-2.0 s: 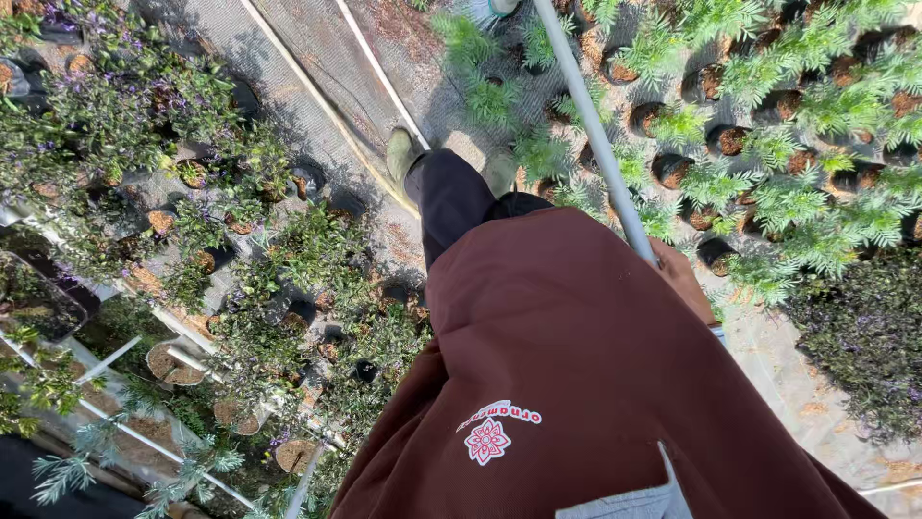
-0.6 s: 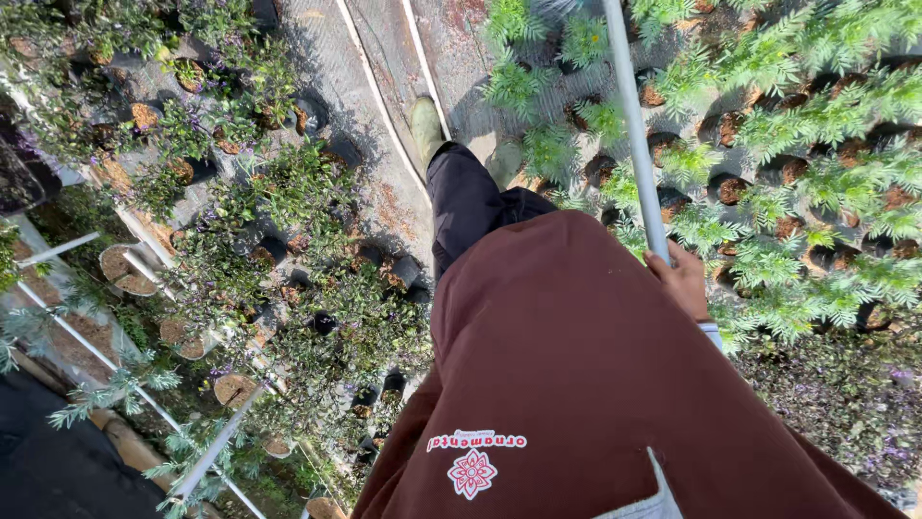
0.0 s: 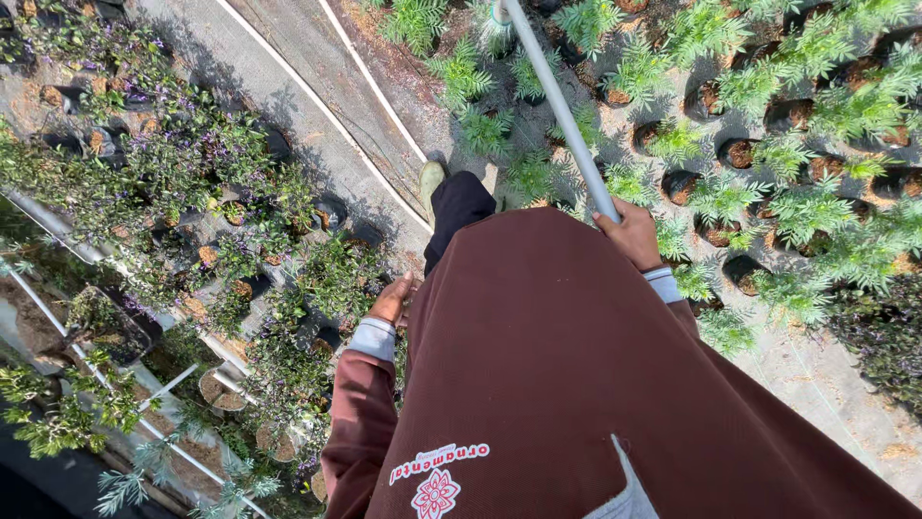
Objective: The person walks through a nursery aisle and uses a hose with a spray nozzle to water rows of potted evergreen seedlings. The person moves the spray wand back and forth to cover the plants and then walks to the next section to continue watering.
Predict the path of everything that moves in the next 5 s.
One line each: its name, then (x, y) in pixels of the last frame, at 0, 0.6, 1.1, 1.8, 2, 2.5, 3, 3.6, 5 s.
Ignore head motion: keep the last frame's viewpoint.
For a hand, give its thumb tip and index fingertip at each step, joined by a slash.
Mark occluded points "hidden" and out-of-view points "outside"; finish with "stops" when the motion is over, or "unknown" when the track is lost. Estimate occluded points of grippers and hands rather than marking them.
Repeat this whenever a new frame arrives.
grey spray wand with white hose: (560, 108) (548, 74) (546, 49) outside outside outside outside outside outside
left hand: (409, 269)/(421, 284) (410, 191)/(414, 195) (535, 107)/(526, 122) (603, 55)/(596, 60) (608, 52)/(599, 58) (606, 44)/(601, 52) (612, 50)/(611, 56) (620, 67)/(611, 72) (625, 57)/(615, 64)
right hand: (597, 215)/(602, 201) (579, 186)/(583, 174) (569, 150)/(571, 147) (548, 129)/(550, 118) (509, 142)/(512, 139) (494, 147)/(493, 149) (502, 142)/(501, 147) (511, 130)/(510, 133) (529, 86)/(524, 85)

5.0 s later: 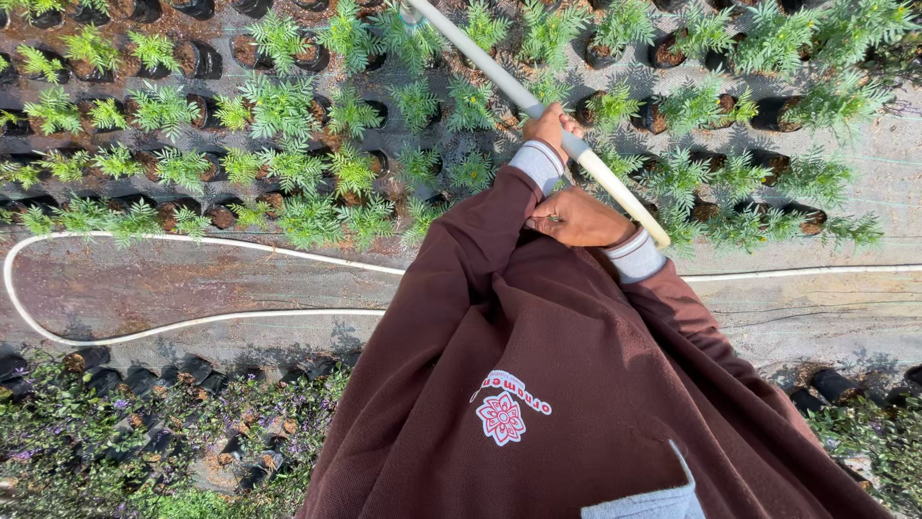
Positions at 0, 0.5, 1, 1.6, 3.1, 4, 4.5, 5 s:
grey spray wand with white hose: (497, 75) (499, 74) (511, 54) (499, 42) (498, 1) outside outside outside
left hand: (558, 103)/(556, 115) (563, 98)/(561, 108) (561, 85)/(554, 89) (552, 72)/(547, 80) (530, 25)/(522, 29) (529, 19)/(520, 23) (529, 20)/(520, 25) (547, 1)/(537, 2)
right hand: (540, 224)/(534, 224) (540, 220)/(537, 219) (534, 211)/(531, 210) (561, 143)/(561, 139) (565, 165)/(576, 180) (574, 151)/(576, 173) (572, 148)/(575, 170) (576, 136)/(581, 166)

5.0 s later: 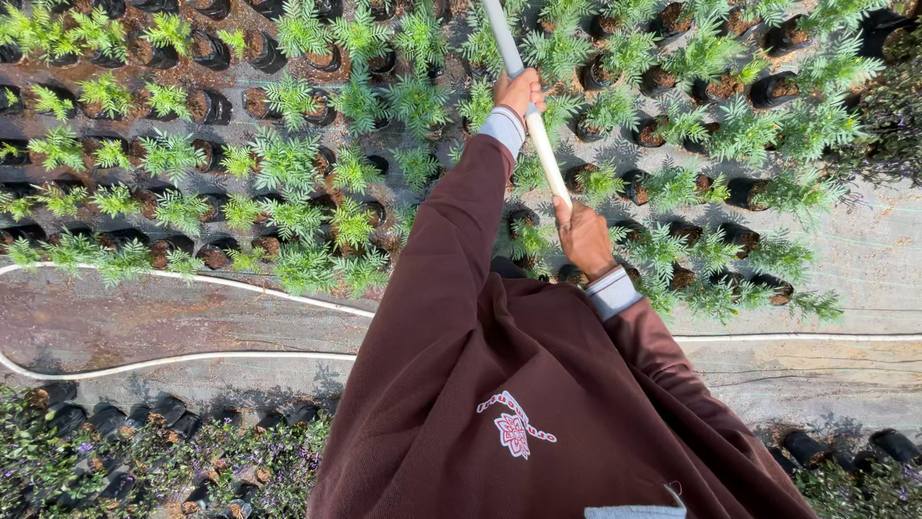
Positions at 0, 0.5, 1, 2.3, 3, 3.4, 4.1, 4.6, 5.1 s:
grey spray wand with white hose: (506, 40) (505, 28) (499, 8) (535, 15) (545, 4) outside outside (533, 1) outside
left hand: (534, 75)/(525, 75) (534, 58)/(520, 58) (529, 40)/(520, 42) (562, 84)/(565, 85) (633, 143)/(626, 142) (536, 197)/(543, 180) (615, 121)/(598, 120) (574, 89)/(566, 82) (438, 189)/(442, 190)
right hand: (557, 199)/(562, 226) (553, 182)/(566, 212) (551, 165)/(560, 192) (577, 84)/(567, 89) (553, 92)/(562, 91) (561, 64)/(557, 82) (565, 52)/(563, 77) (564, 76)/(561, 83) (588, 57)/(574, 75)

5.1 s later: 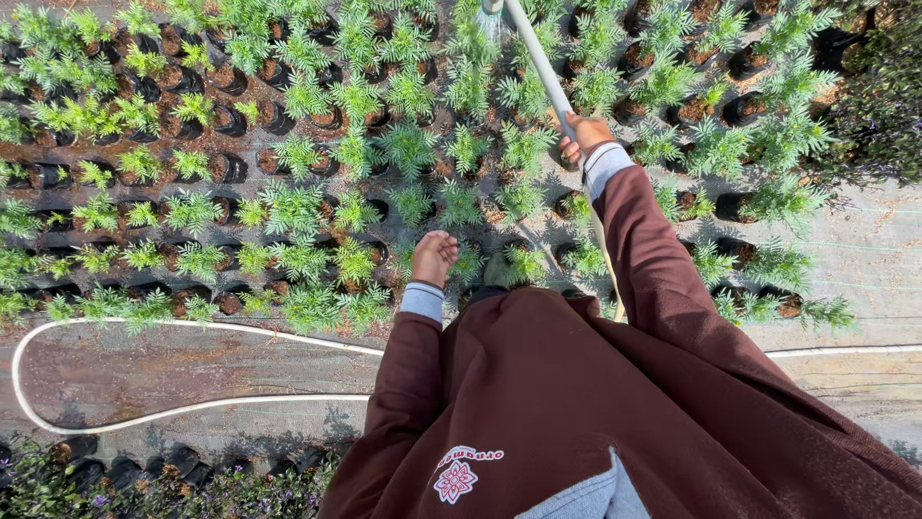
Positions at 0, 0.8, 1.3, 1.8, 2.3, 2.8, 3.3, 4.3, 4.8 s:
grey spray wand with white hose: (542, 63) (534, 77) (534, 89) (539, 88) (539, 113) (531, 136) (529, 139) (540, 168) (526, 184)
left hand: (442, 237)/(446, 237) (444, 246)/(447, 247) (449, 248)/(452, 249) (452, 247)/(456, 248) (456, 247)/(460, 248) (458, 250)/(462, 251) (459, 248)/(462, 250) (456, 244)/(460, 245) (458, 241)/(462, 242)
right hand: (571, 116)/(560, 131) (567, 131)/(561, 145) (568, 141)/(562, 155) (570, 141)/(565, 154) (584, 178)/(579, 188) (580, 202)/(571, 210) (576, 206)/(569, 209) (588, 236)/(584, 243) (583, 255)/(577, 258)

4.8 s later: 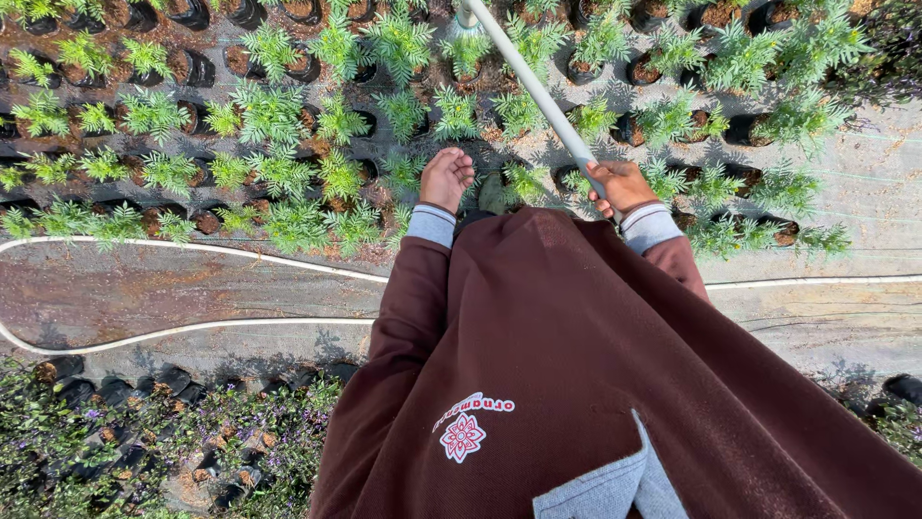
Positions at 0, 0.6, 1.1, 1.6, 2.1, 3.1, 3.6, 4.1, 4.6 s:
grey spray wand with white hose: (533, 84) (530, 108) (532, 104) (530, 108) (540, 146) (563, 177) (577, 210) (590, 249) (586, 257)
left hand: (454, 152)/(457, 154) (449, 152)/(454, 154) (448, 157)/(454, 159) (470, 181)/(475, 182) (491, 235)/(497, 235) (503, 277)/(506, 277) (504, 300)/(510, 299) (503, 320)/(508, 318) (489, 335)/(494, 333)
right hand: (592, 167)/(583, 172) (589, 186)/(585, 187) (592, 182)/(588, 186) (605, 184)/(599, 189) (624, 221)/(616, 221) (636, 235)/(628, 235) (659, 261)/(651, 263) (680, 299)/(673, 300) (678, 310)/(672, 312)

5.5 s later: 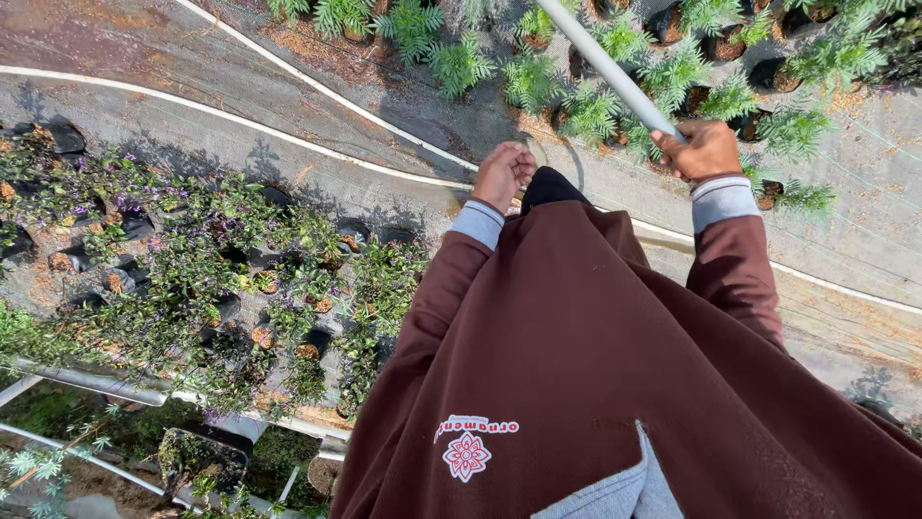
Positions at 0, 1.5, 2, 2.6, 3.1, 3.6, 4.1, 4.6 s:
grey spray wand with white hose: (608, 66) (571, 114) (592, 78) (574, 88) (553, 73) (617, 84) (793, 105) (868, 133)
left hand: (516, 146)/(521, 147) (647, 154)/(641, 151) (646, 98)/(631, 97) (603, 74)/(598, 79) (601, 83)/(597, 93) (694, 104)/(688, 111) outside outside
right hand: (656, 135)/(660, 142) (692, 217)/(687, 202) (706, 195)/(721, 201) (685, 200)/(694, 203) (661, 201)/(673, 204) (736, 212)/(752, 212) outside outside

